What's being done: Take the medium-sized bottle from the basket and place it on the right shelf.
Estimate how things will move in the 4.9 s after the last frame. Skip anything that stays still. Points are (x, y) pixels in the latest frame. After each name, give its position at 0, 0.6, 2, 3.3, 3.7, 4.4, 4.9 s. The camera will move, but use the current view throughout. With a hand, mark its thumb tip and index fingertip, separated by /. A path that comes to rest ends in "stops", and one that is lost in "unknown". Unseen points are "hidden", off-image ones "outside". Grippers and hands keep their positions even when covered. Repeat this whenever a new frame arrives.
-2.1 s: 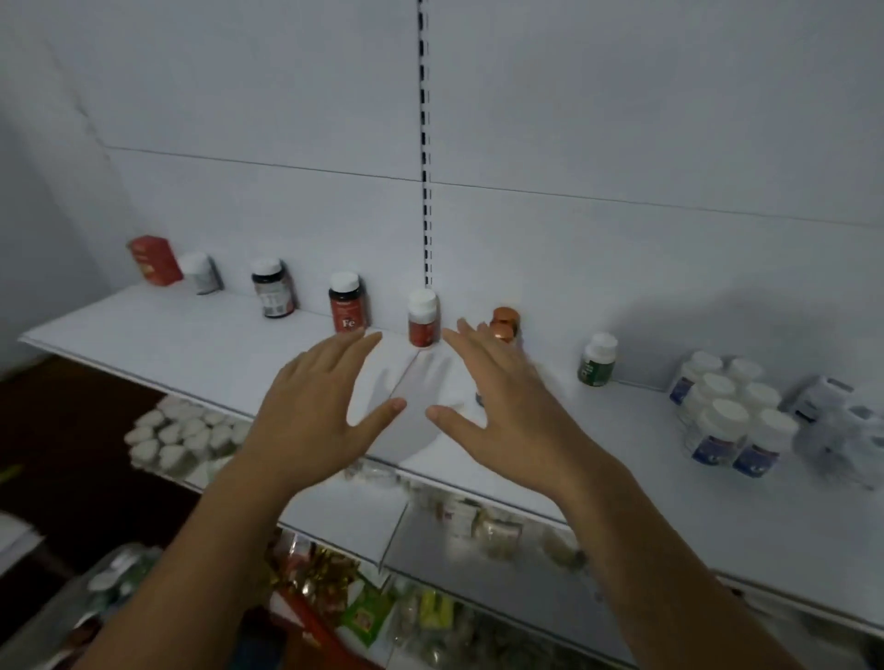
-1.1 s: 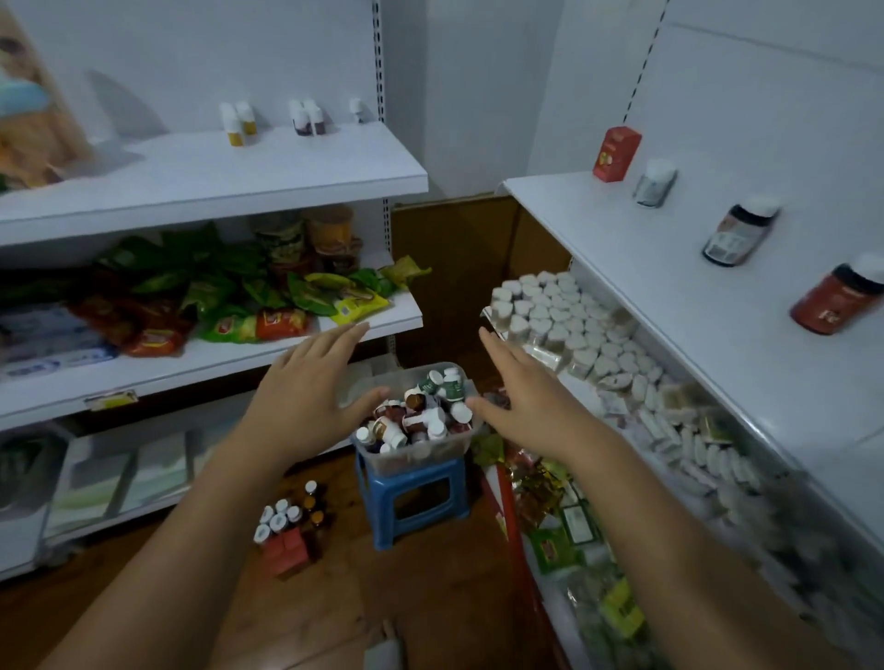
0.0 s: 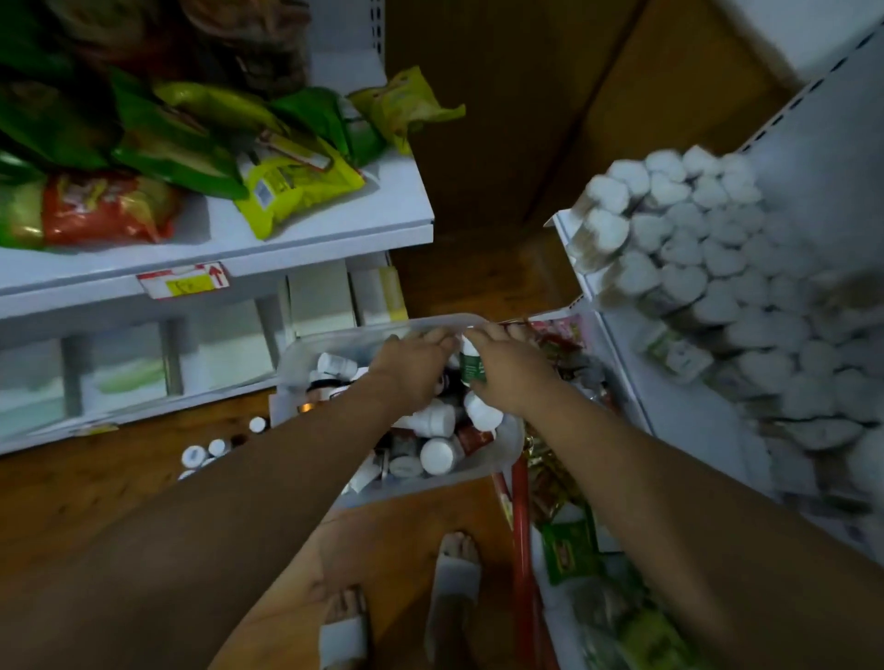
left hand: (429, 381)/(454, 333) (429, 345)/(423, 310) unknown
right hand: (472, 379)/(466, 326) (472, 377)/(479, 343) unknown

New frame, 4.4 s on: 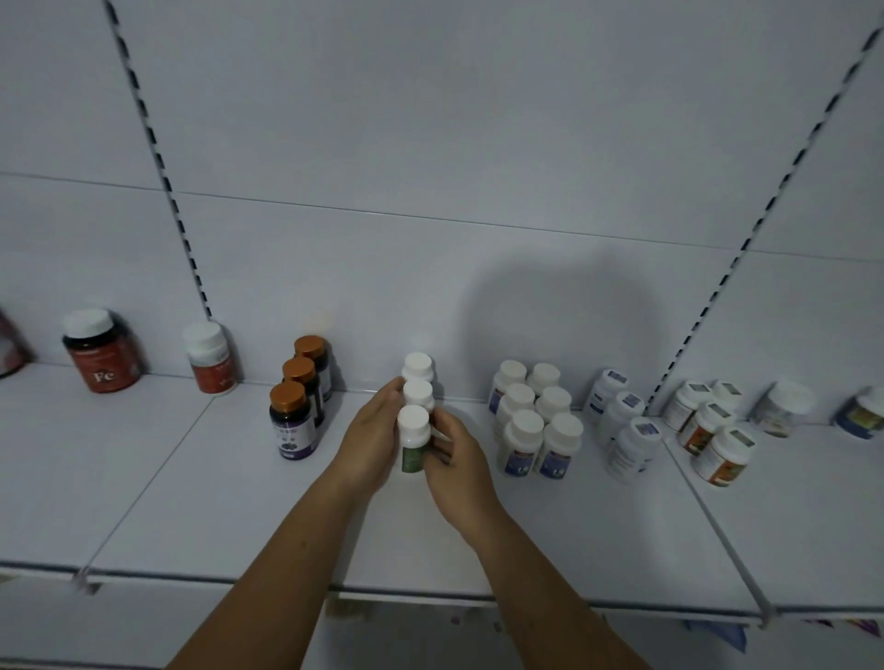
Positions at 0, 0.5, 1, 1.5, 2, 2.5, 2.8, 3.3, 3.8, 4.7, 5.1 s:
left hand: (399, 393)/(415, 381) (399, 389)/(417, 378) (385, 388)/(378, 355) (280, 580)/(234, 481) unknown
right hand: (423, 447)/(422, 409) (430, 450)/(422, 411) (436, 447)/(446, 400) (316, 580)/(321, 460) outside outside outside outside outside outside outside

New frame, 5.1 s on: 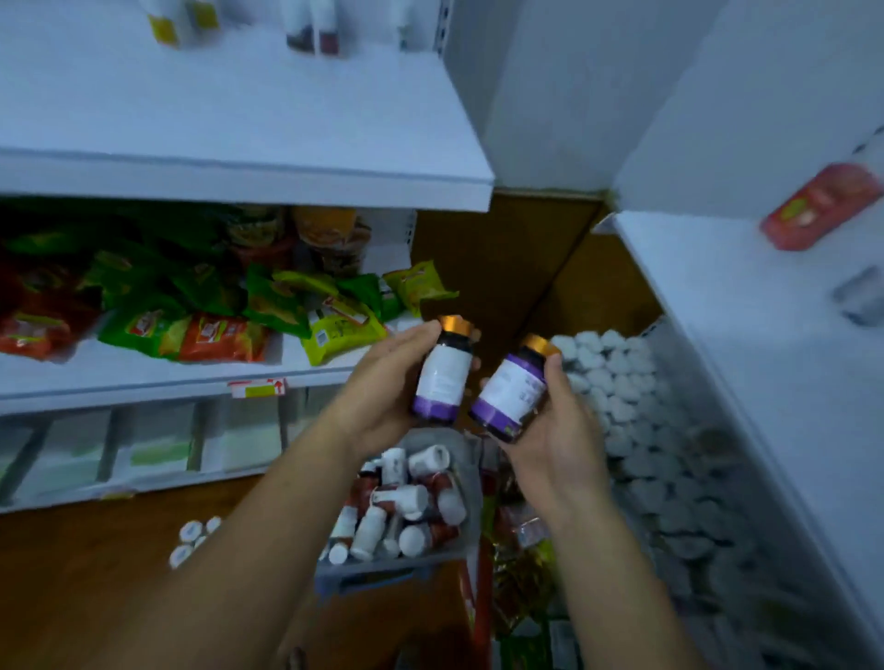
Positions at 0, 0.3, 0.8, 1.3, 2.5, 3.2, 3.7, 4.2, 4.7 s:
purple bottle with orange cap: (443, 370) (604, 407) outside hidden hidden hidden hidden hidden hidden
purple bottle with orange cap: (512, 388) (721, 475) hidden hidden hidden hidden hidden hidden hidden
left hand: (440, 328)/(469, 336) (611, 341)/(659, 388) outside unknown
right hand: (548, 360)/(511, 363) (817, 445)/(692, 414) unknown

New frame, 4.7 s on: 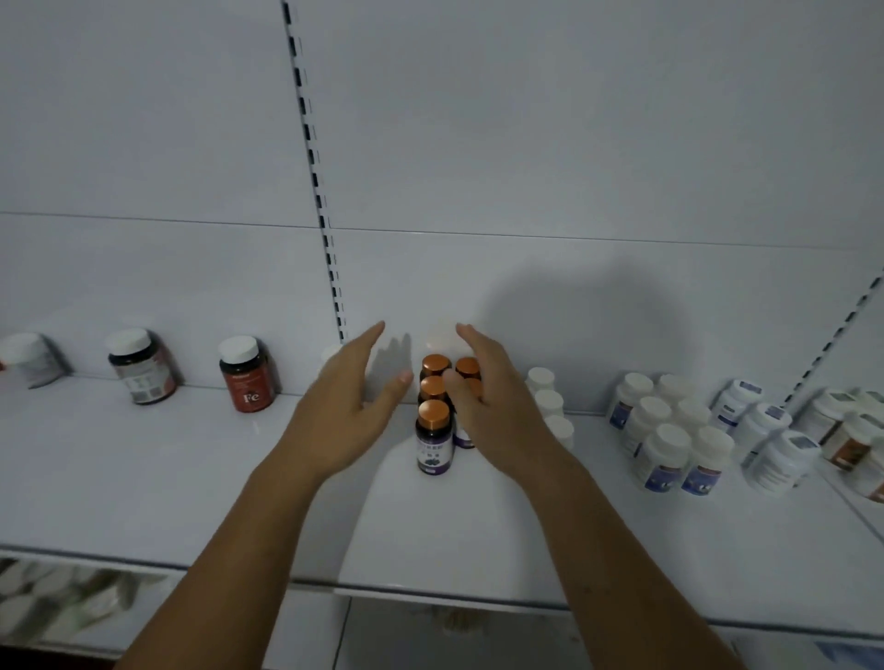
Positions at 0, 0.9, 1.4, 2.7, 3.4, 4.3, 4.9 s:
white bottle with shiny red label: hidden hidden hidden outside outside outside (463, 633)
white bottle with red label: hidden hidden hidden outside outside (604, 669) (573, 638)
left hand: (407, 371)/(383, 319) outside outside outside outside (457, 618)/(497, 586) (442, 590)/(489, 576)
right hand: (452, 369)/(458, 324) outside outside outside outside (636, 649)/(582, 599) (588, 639)/(555, 579)

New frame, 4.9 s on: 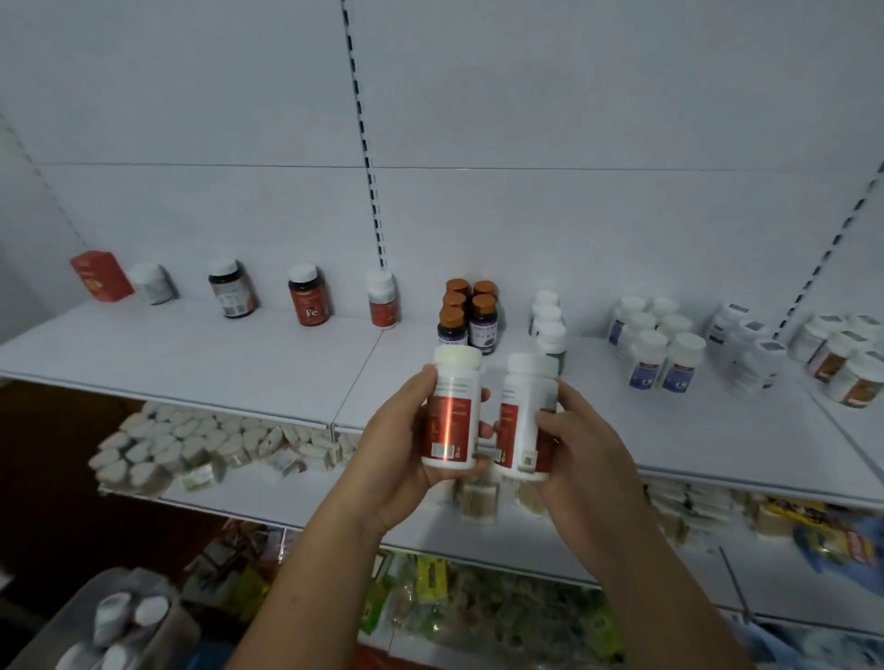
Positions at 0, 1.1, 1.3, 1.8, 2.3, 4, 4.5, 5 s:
white bottle with shiny red label: (452, 407) (314, 335) (317, 339) (312, 338) (306, 337) hidden hidden hidden
white bottle with red label: (526, 416) (374, 337) (370, 339) (372, 331) (373, 316) stops
left hand: (437, 372)/(474, 384) (303, 313)/(336, 320) (303, 314)/(336, 323) (298, 313)/(329, 319) (294, 314)/(321, 317) unknown
right hand: (536, 416)/(517, 380) (381, 331)/(373, 317) (378, 340)/(366, 320) (362, 337)/(380, 313) (357, 333)/(383, 305) unknown

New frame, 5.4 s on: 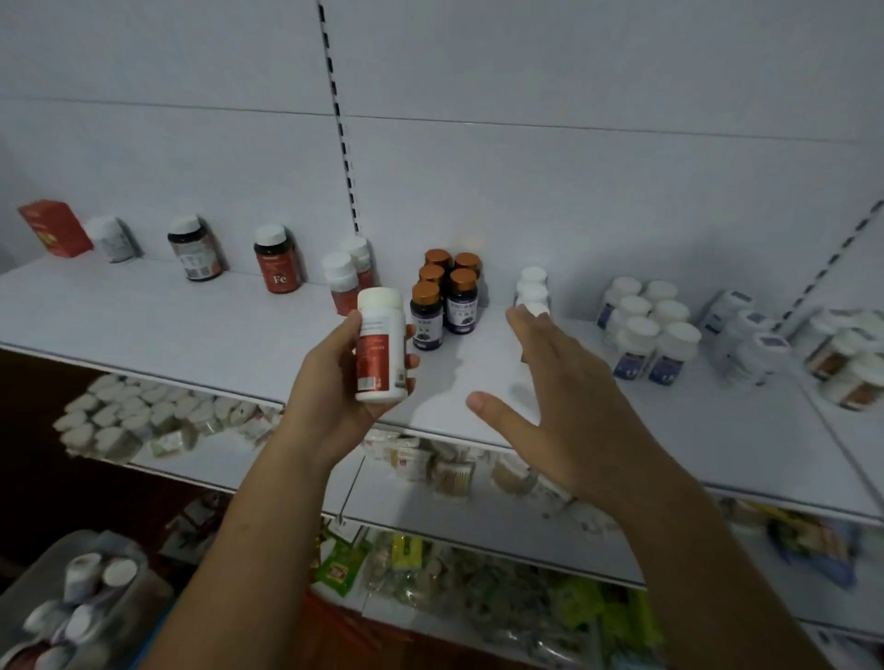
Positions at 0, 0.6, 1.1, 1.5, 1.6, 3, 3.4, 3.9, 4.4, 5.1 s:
white bottle with shiny red label: (380, 345) (532, 424) (687, 503) (426, 427) (345, 425) (71, 407) (64, 346) (160, 331) (188, 308) (165, 297)
left hand: (365, 314)/(400, 323) (537, 388)/(579, 405) (708, 461)/(769, 511) (419, 387)/(475, 415) (337, 389)/(396, 405) (23, 376)/(111, 361) (36, 317)/(103, 317) (135, 304)/(193, 311) (167, 282)/(219, 290) (153, 276)/(193, 273)
right hand: (470, 397)/(508, 313) (633, 547)/(732, 439) outside (503, 515)/(558, 390) (439, 488)/(484, 378) (195, 407)/(209, 323) (154, 367)/(185, 306) (240, 359)/(270, 308) (310, 284)/(332, 252) (328, 272)/(334, 235)

